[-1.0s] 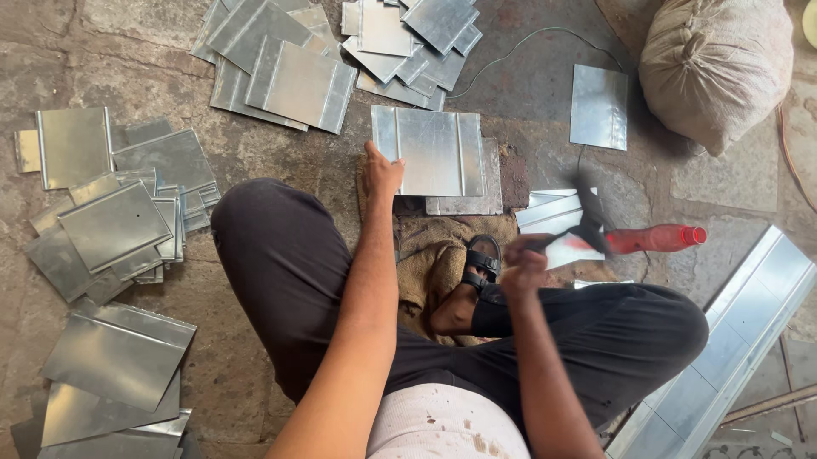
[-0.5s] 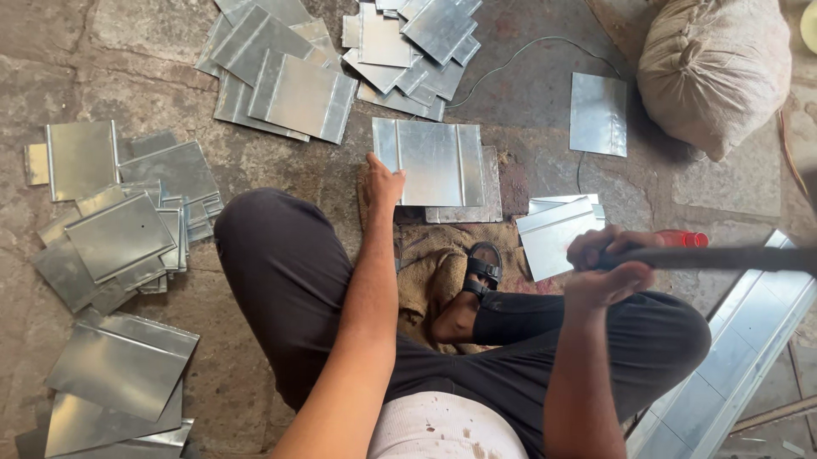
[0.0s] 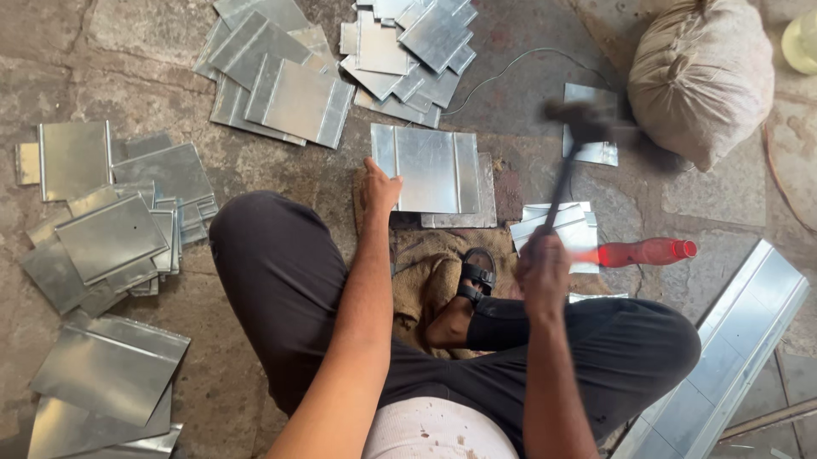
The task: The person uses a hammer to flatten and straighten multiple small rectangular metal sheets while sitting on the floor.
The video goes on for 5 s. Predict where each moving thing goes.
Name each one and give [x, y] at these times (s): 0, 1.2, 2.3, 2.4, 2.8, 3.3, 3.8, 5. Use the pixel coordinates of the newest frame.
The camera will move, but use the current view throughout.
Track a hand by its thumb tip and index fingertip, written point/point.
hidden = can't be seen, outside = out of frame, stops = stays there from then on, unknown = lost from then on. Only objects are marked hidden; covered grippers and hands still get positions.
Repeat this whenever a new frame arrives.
dark long-handled hammer: [566, 172] [502, 200] [642, 263] [506, 219] [725, 206] [522, 175] [478, 214] [670, 235]
shiny rectangular metal sheet with two ridges: [425, 170] [425, 173] [431, 176] [429, 176] [430, 179] [431, 179] [429, 187] [428, 188]
left hand: [402, 174]/[372, 157] [403, 177]/[370, 158] [405, 182]/[374, 164] [406, 181]/[374, 162] [407, 184]/[375, 164] [408, 184]/[376, 162] [405, 191]/[374, 165] [401, 192]/[372, 167]
right hand: [548, 241]/[527, 249] [508, 248]/[496, 260] [559, 262]/[547, 239] [502, 246]/[502, 244] [634, 254]/[593, 245] [524, 231]/[511, 250] [495, 243]/[487, 254] [576, 245]/[548, 238]

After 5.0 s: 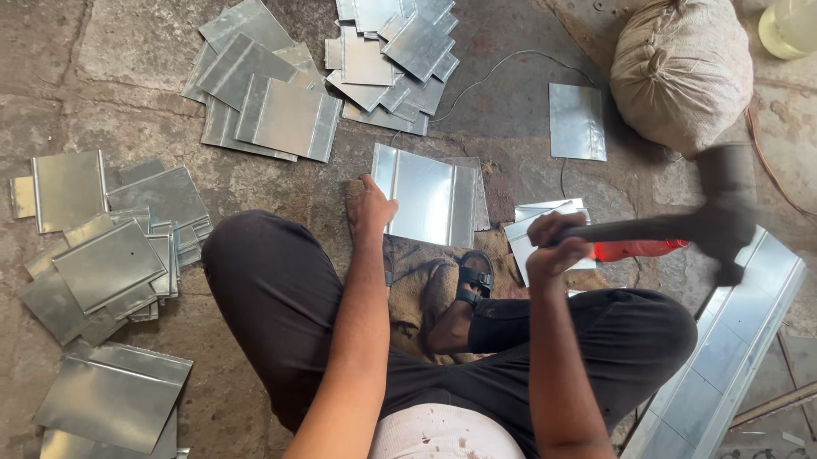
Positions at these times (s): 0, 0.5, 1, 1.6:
dark long-handled hammer: [661, 227] [620, 149] [505, 168] [480, 190]
right hand: [569, 243]/[543, 238] [577, 220]/[550, 226] [514, 217]/[500, 239] [489, 219]/[485, 242]

